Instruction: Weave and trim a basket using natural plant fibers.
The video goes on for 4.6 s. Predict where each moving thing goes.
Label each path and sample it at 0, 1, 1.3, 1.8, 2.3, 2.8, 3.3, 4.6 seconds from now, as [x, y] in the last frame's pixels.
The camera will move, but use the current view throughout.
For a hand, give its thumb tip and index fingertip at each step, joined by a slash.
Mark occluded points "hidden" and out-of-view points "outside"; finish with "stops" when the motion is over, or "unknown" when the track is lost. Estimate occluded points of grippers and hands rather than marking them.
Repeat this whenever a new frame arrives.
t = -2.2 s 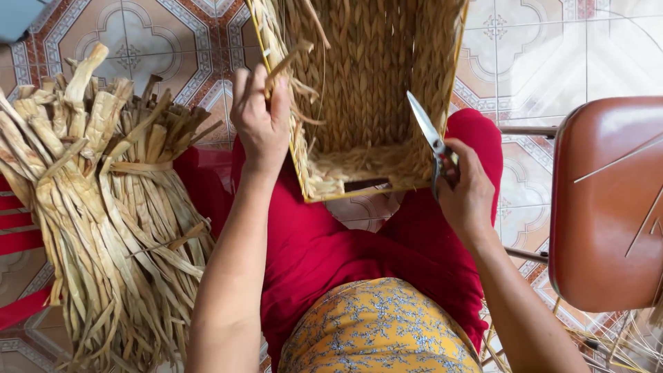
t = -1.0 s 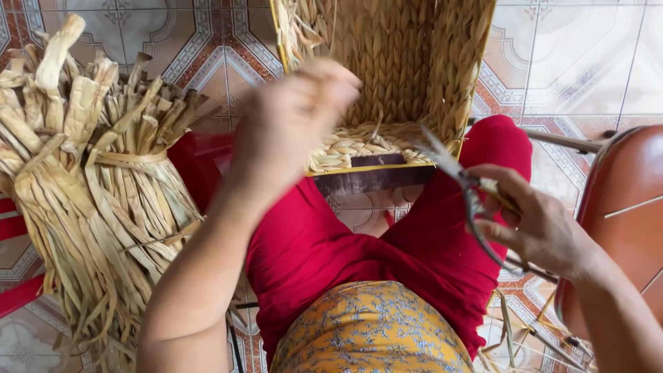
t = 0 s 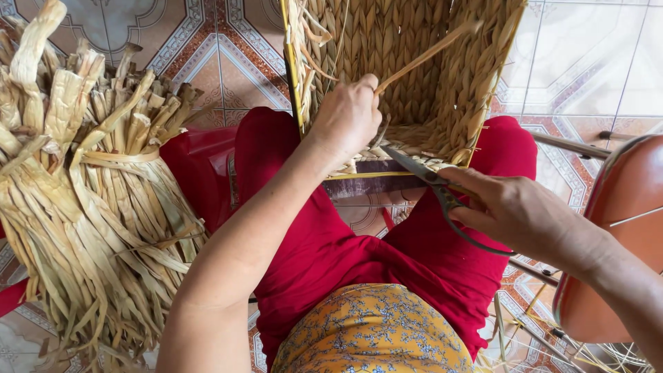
large metal scissors: [435, 180] [455, 177] [466, 174] [425, 165] [495, 191] [498, 184] [472, 179] [362, 177]
long dried fiber strip: [425, 57] [455, 102] [468, 107] [462, 106] [459, 125] [485, 151] [462, 111] hidden
left hand: [378, 106]/[376, 106] [385, 108]/[389, 111] [401, 127]/[399, 128] [408, 130]/[406, 118] [416, 143]/[418, 135] [436, 140]/[426, 136] [408, 104]/[411, 100] [323, 113]/[310, 112]
right hand: [448, 218]/[444, 167] [455, 225]/[465, 164] [468, 229]/[479, 166] [426, 199]/[435, 155] [503, 249]/[508, 183] [506, 244]/[513, 174] [487, 216]/[483, 172] [375, 207]/[372, 169]

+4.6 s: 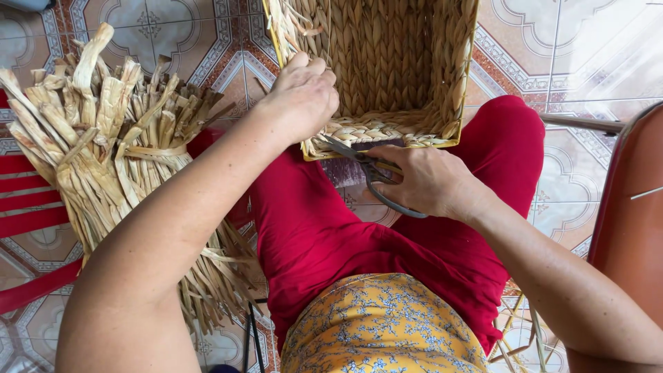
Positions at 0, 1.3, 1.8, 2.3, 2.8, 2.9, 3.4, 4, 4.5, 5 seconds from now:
woven rectangular basket: [375, 64] [379, 45] [363, 29] [350, 9] [356, 22] outside stops
large metal scissors: [363, 160] [423, 155] [535, 90] outside [584, 82] [556, 107] [492, 139] [448, 151] [416, 148] [490, 143]
thin pale reed: [329, 29] [329, 29] [329, 29] [329, 29] [329, 29] [333, 23] outside [403, 38] hidden hidden
left hand: [326, 100]/[314, 100] [336, 12]/[331, 24] outside [243, 69]/[239, 59] [297, 90]/[279, 57] [294, 99]/[290, 81] [286, 81]/[286, 79] [319, 63]/[315, 71] outside [457, 73]/[471, 66]
right hand: [375, 188]/[373, 151] [410, 180]/[423, 153] [498, 122]/[523, 93] outside [555, 100]/[567, 82] [536, 124]/[545, 104] [475, 158]/[485, 129] [437, 162]/[444, 135] [406, 165]/[412, 142] [480, 176]/[493, 135]

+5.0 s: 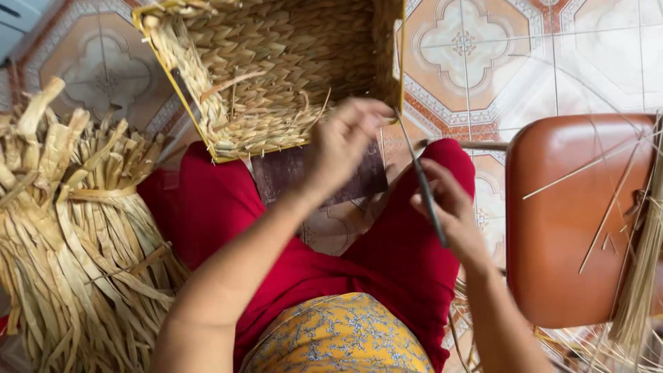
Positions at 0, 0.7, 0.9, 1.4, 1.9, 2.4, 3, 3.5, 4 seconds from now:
large metal scissors: [420, 171] [409, 121] [408, 117] [426, 120] [424, 123] [405, 111] [399, 143] [385, 136] [412, 154]
short brown fiber scrap: [325, 103] [325, 103] [325, 103] [325, 103] hidden hidden [336, 89] [338, 84] [322, 87]
left hand: [376, 117]/[386, 111] [376, 93]/[369, 95] [383, 92]/[377, 93] [366, 83]/[371, 81] [382, 101]/[387, 103] [378, 86]/[379, 90] [356, 120]/[347, 117] [352, 111]/[343, 116] [345, 132]/[341, 132]
right hand: [415, 200]/[422, 164] [409, 143]/[419, 117] [410, 140]/[418, 113] [436, 154]/[438, 117] [429, 162]/[438, 120] [418, 129]/[419, 112] [405, 181]/[412, 138] [394, 162]/[391, 128] [417, 190]/[419, 149]

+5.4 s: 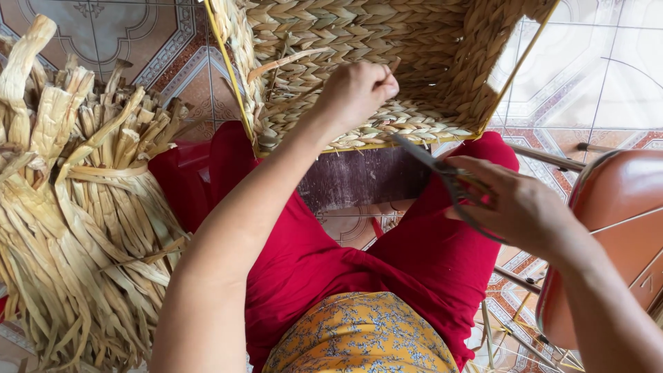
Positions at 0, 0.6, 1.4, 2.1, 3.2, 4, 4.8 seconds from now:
large metal scissors: [443, 170] [484, 145] [484, 149] [480, 144] [464, 126] [450, 128] [435, 123]
short brown fiber scrap: [393, 67] [427, 80] [428, 89] hidden hidden hidden hidden
left hand: [395, 85]/[391, 92] [410, 96]/[411, 96] [420, 101]/[417, 98] [412, 98]/[412, 97] [378, 99]/[376, 103] [378, 88]/[387, 86] [373, 98]/[375, 99]
right hand: [444, 215]/[448, 158] [487, 186]/[503, 137] [491, 187]/[503, 149] [488, 181]/[497, 144] [464, 158]/[475, 124] [453, 170]/[465, 117] [449, 144]/[439, 119]

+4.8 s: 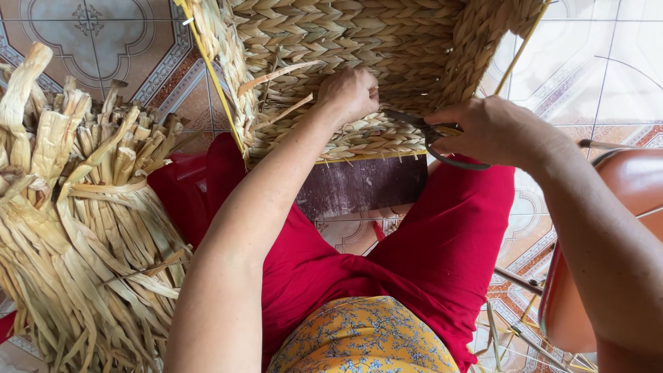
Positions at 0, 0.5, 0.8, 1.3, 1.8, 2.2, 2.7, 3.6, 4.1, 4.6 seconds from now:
large metal scissors: [427, 127] [412, 126] [439, 127] [401, 142] [381, 142] [403, 156] [391, 149] [376, 161] [361, 169] [353, 169]
left hand: [367, 103]/[370, 104] [367, 104]/[369, 106] [344, 89]/[343, 94] [349, 107]/[338, 111] [340, 93]/[332, 98] [327, 122]/[330, 120] [338, 119]/[337, 124] [299, 86]/[294, 92] [295, 123]/[291, 128] [276, 138]/[280, 142]
right hand: [440, 148]/[431, 123] [418, 143]/[413, 117] [446, 149]/[446, 113] [401, 176]/[410, 135] [387, 164]/[383, 132] [404, 193]/[412, 147] [398, 183]/[399, 139] [385, 200]/[382, 152] [373, 210]/[371, 163] [368, 204]/[362, 157]

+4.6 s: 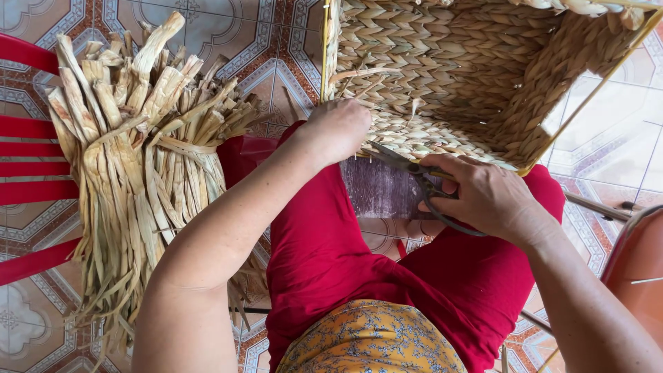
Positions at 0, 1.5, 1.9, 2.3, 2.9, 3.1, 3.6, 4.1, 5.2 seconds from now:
woven rectangular basket: [466, 81] [466, 81] [466, 81] [466, 81] [466, 81] [466, 81] [466, 81] [443, 85] [440, 54]
large metal scissors: [416, 170] [405, 188] [512, 190] [483, 201] [374, 189] [362, 178] [383, 188] [472, 172] [623, 15]
left hand: [342, 129]/[344, 134] [358, 121]/[357, 128] [377, 92]/[372, 92] [359, 63]/[359, 53] [342, 101]/[336, 107] [343, 98]/[341, 100] [402, 88]/[412, 69] [445, 20]/outside [347, 48]/[340, 25]
right hand: [425, 205]/[427, 161] [412, 224]/[417, 182] [508, 229]/[529, 189] [480, 240]/[489, 199] [369, 207]/[371, 185] [355, 192]/[359, 172] [373, 206]/[378, 182] [447, 187]/[463, 169] [575, 49]/[621, 7]

